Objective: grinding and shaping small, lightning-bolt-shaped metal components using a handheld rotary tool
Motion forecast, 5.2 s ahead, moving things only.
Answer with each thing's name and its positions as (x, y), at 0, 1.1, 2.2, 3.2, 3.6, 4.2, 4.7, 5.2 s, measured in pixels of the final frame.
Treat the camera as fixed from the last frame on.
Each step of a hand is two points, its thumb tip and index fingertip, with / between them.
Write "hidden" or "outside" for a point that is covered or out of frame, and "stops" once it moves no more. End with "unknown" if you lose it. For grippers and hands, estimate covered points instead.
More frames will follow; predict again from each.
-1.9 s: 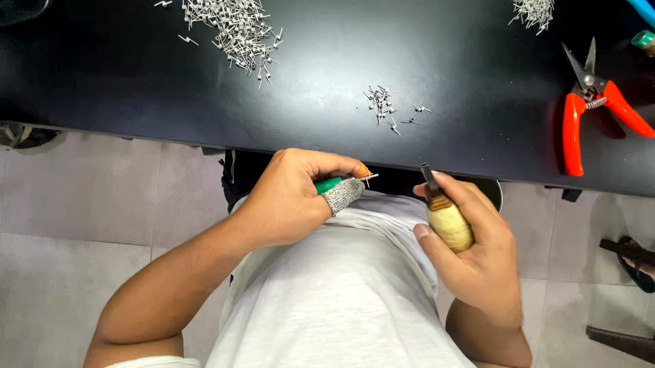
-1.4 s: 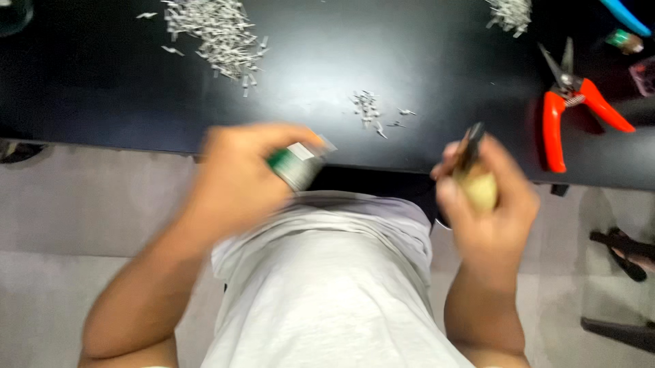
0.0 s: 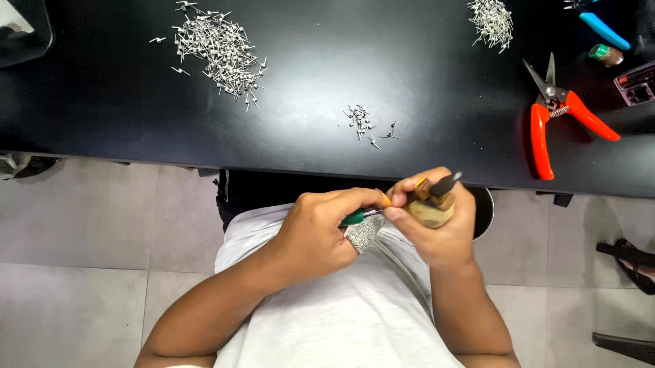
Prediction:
pliers with cream padded handle: (432, 202) (380, 221) (377, 225) (376, 226) (382, 225) (383, 223) (380, 228) (381, 214)
green-handled pin tool: (354, 218) hidden (317, 195) (316, 198) (313, 198) (319, 208) (323, 217) hidden
small lightning-bolt metal component: (383, 211) (357, 173) (353, 179) (353, 183) (350, 181) (348, 181) (345, 191) (339, 187)
left hand: (371, 217)/(387, 202) (342, 183)/(355, 172) (339, 194)/(355, 174) (331, 199)/(352, 180) (336, 199)/(348, 180) (339, 187)/(348, 188) (337, 191)/(343, 191) (325, 210)/(330, 188)
right hand: (383, 207)/(407, 185) (366, 230)/(368, 191) (363, 235)/(364, 194) (362, 237)/(364, 196) (369, 240)/(365, 199) (369, 235)/(368, 193) (367, 236)/(363, 199) (381, 221)/(370, 190)

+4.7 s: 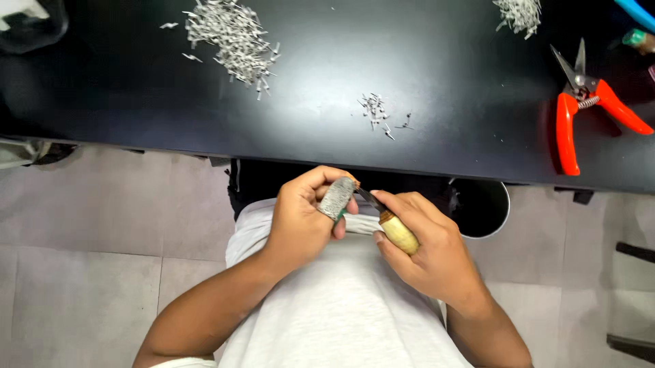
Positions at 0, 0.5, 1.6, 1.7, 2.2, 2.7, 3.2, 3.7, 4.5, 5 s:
pliers with cream padded handle: (392, 224) (394, 210) (461, 116) (436, 121) (430, 105) (464, 184) (442, 194) (389, 219) stops
green-handled pin tool: (334, 212) hidden (217, 90) (218, 79) (273, 151) (294, 166) (312, 180) (329, 192) (322, 188) (324, 184)
left hand: (349, 185)/(354, 185) (336, 204)/(342, 182) (233, 66)/(223, 49) (229, 67)/(225, 36) (306, 135)/(300, 105) (374, 193)/(399, 196) (368, 196)/(391, 196) (354, 193)/(363, 168) (354, 185)/(365, 170) (330, 191)/(364, 169)
right hand: (378, 232)/(375, 194) (394, 217)/(383, 184) (433, 135)/(451, 109) (420, 129)/(426, 115) (405, 110)/(411, 94) (407, 196)/(436, 170) (390, 202)/(414, 178) (370, 231)/(375, 189) (376, 222)/(378, 182) (378, 228)/(381, 186)

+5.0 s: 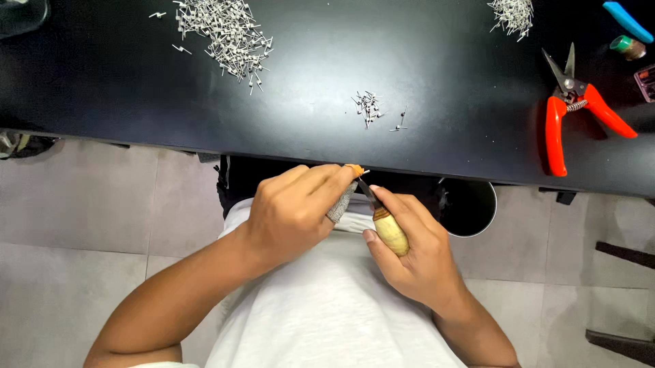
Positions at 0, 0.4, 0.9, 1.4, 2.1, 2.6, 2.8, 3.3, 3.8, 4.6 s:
pliers with cream padded handle: (385, 221) (383, 225) (378, 225) (435, 115) (432, 104) (442, 119) (463, 162) (431, 195) (386, 220) (387, 222)
green-handled pin tool: (317, 187) (318, 184) (324, 191) (211, 86) (316, 174) (333, 190) (331, 190) (327, 190) (324, 190) hidden
small lightning-bolt metal component: (399, 127) (399, 127) (399, 127) (399, 127) (399, 127) hidden hidden hidden (363, 168) (362, 170)
left hand: (324, 194)/(358, 173) (325, 190)/(353, 166) (330, 198)/(358, 175) (215, 94)/(234, 42) (332, 172)/(347, 149) (355, 184)/(365, 173) (364, 184)/(381, 185) (365, 191)/(383, 189) (353, 187)/(364, 166) (342, 180)/(361, 169)
right hand: (370, 231)/(374, 189) (368, 235)/(370, 193) (366, 238)/(368, 196) (416, 127)/(427, 105) (414, 118)/(418, 97) (407, 127)/(418, 104) (413, 170)/(440, 137) (385, 190)/(411, 173) (367, 233)/(375, 189) (370, 231)/(373, 190)

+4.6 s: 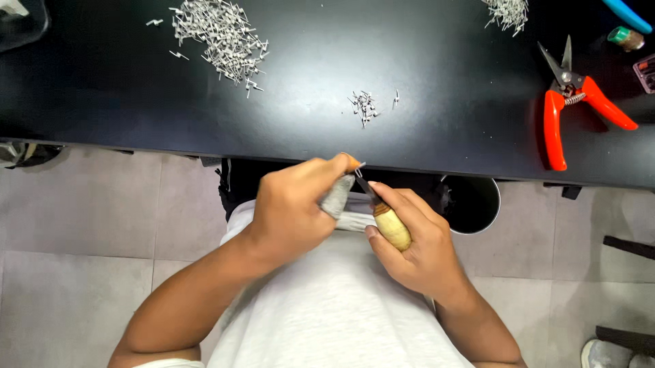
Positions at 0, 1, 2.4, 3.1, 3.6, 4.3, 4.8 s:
pliers with cream padded handle: (387, 218) (382, 221) (382, 225) (385, 226) (381, 220) (379, 225) (377, 228)
green-handled pin tool: hidden (314, 186) (320, 214) (312, 209) (310, 189) (313, 189) (318, 190)
small lightning-bolt metal component: (360, 167) (354, 168) (349, 184) (345, 176) (347, 172) (351, 171) (355, 177)
left hand: (340, 176)/(359, 165) (329, 187)/(352, 167) (343, 181)/(345, 190) (314, 196)/(345, 179) (336, 194)/(351, 172) (341, 191)/(355, 175) (325, 198)/(353, 175)
right hand: (370, 227)/(372, 186) (368, 235)/(368, 191) (368, 238)/(361, 196) (374, 237)/(370, 193) (368, 232)/(366, 189) (364, 236)/(365, 192) (364, 242)/(363, 199)

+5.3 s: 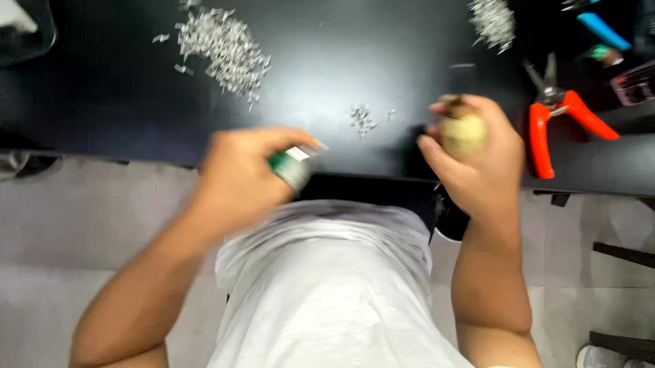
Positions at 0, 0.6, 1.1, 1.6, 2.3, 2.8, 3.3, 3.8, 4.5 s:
pliers with cream padded handle: (461, 125) (463, 106) (431, 201) (406, 203) (380, 223) stops
green-handled pin tool: (283, 162) (299, 181) (351, 221) (329, 213) (322, 198) (313, 197) (315, 195) (318, 194) hidden
small lightning-bolt metal component: (391, 113) hidden hidden (369, 198) (359, 179) (357, 180) (358, 178) (353, 179) (351, 182)
left hand: (293, 165)/(317, 146) (327, 175)/(333, 158) (363, 219)/(381, 208) (358, 207)/(371, 193) (349, 192)/(359, 177) (342, 195)/(356, 179) (338, 187)/(356, 181) (338, 194)/(353, 174) (343, 190)/(352, 191)
right hand: (423, 140)/(454, 108) (415, 121)/(443, 94) (386, 209)/(407, 187) (372, 216)/(401, 178) (363, 232)/(367, 193) (365, 229)/(368, 192) (365, 232)/(366, 193) (365, 238)/(365, 198) (369, 237)/(368, 197)

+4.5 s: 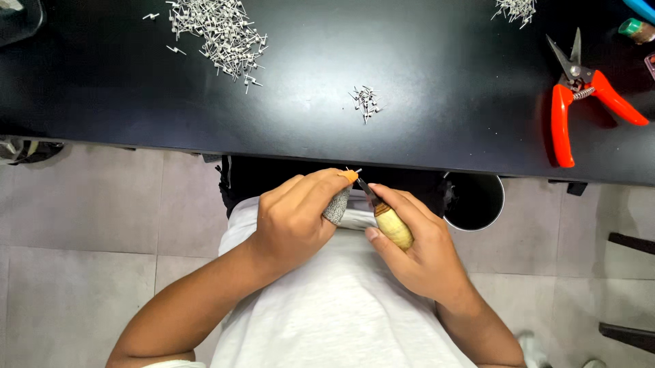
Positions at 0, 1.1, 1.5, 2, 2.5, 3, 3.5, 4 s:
pliers with cream padded handle: (387, 217) (382, 218) (406, 252) (391, 262) (463, 114) (428, 107) (418, 96) (474, 146)
green-handled pin tool: hidden (316, 205) (297, 185) (273, 159) (248, 133) (226, 92) (263, 148) hidden
small lightning-bolt metal component: (354, 171) (348, 184) (345, 257) (344, 269) hidden hidden hidden hidden
left hand: (345, 180)/(354, 181) (340, 193)/(339, 182) (337, 269)/(336, 259) (340, 273)/(329, 262) (265, 109)/(259, 85) (239, 82)/(238, 43) (299, 133)/(289, 104) (366, 169)/(387, 169)
right hand: (372, 229)/(373, 187) (390, 220)/(375, 189) (405, 254)/(393, 248) (395, 262)/(382, 251) (419, 136)/(454, 73) (436, 126)/(411, 100) (417, 109)/(411, 94) (422, 158)/(452, 124)

